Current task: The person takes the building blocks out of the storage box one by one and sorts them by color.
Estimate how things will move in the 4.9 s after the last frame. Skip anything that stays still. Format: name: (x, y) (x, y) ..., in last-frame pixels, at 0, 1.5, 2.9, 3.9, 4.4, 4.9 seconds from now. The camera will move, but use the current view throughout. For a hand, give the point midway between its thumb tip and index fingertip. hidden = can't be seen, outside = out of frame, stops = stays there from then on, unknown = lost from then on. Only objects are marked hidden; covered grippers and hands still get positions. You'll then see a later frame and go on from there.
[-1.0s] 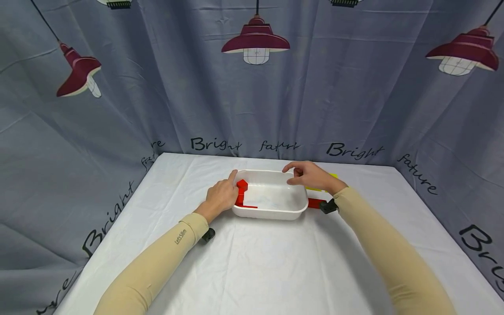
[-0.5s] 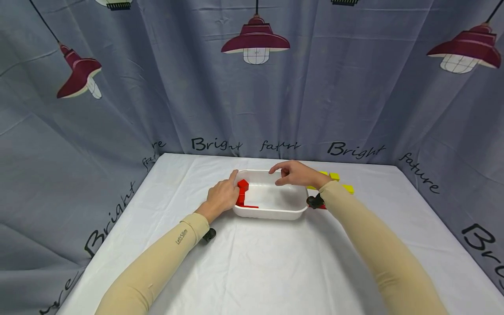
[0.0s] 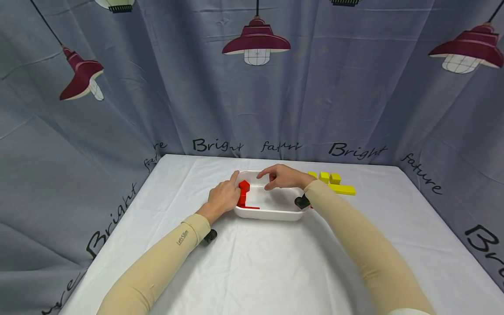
red cube block: (244, 186) (246, 187) (265, 185) (293, 186) (305, 186) (320, 188)
right hand: (267, 184) (257, 186) (274, 185) (303, 185) (315, 186) (330, 188)

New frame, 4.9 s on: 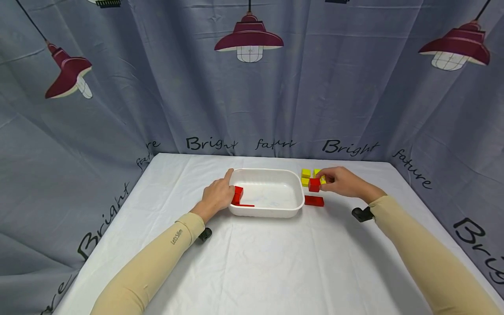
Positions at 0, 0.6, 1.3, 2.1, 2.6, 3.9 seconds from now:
red cube block: (314, 185) (328, 192) (332, 199) stops
right hand: (324, 185) (338, 192) (341, 199) (339, 195) (328, 187) (284, 186)

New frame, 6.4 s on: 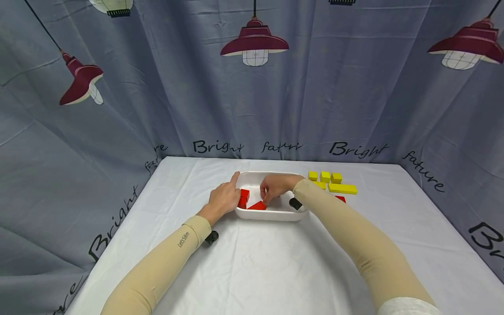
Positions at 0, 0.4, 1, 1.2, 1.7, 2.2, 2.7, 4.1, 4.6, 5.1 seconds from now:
long red rectangular block: (257, 207) (257, 206) (256, 205) (258, 204) (260, 202) (268, 195) (283, 191) (339, 190) (354, 196) (359, 203)
right hand: (270, 202) (267, 203) (268, 204) (270, 203) (274, 202) (281, 195) (297, 192) (352, 192) (366, 199) (371, 206)

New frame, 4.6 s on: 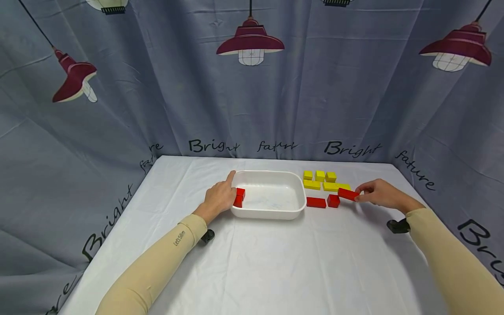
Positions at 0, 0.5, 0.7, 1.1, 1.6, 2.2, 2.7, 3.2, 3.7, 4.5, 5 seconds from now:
long red rectangular block: (348, 194) (353, 201) stops
right hand: (360, 197) (364, 204) (364, 206) (362, 207) (363, 206) (354, 197) (337, 188) (315, 184) (297, 182) (274, 182) (262, 187)

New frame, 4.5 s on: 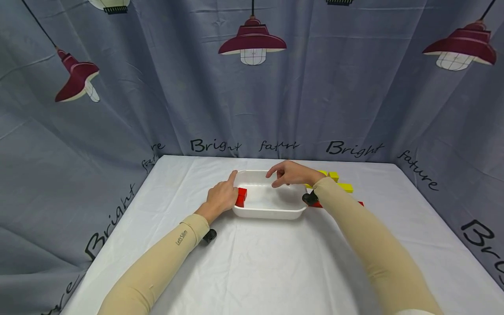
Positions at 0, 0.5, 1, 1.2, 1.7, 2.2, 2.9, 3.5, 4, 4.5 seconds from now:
red cube block: (243, 192) (243, 192) (243, 192) (243, 192) (243, 192) (242, 191) (251, 193) (263, 188) (276, 187) (288, 186)
right hand: (276, 182) (264, 187) (256, 191) (254, 193) (251, 194) (250, 194) (259, 193) (271, 188) (285, 187) (298, 186)

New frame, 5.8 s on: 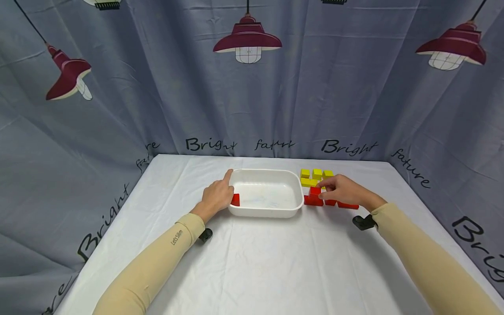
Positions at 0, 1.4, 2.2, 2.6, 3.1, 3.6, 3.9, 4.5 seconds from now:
red cube block: (315, 193) (316, 210) (315, 212) (315, 212) (315, 212) (315, 212) (315, 212) hidden
right hand: (324, 193) (324, 208) (313, 196) (298, 192) (280, 189) (264, 188) (258, 190) (249, 194)

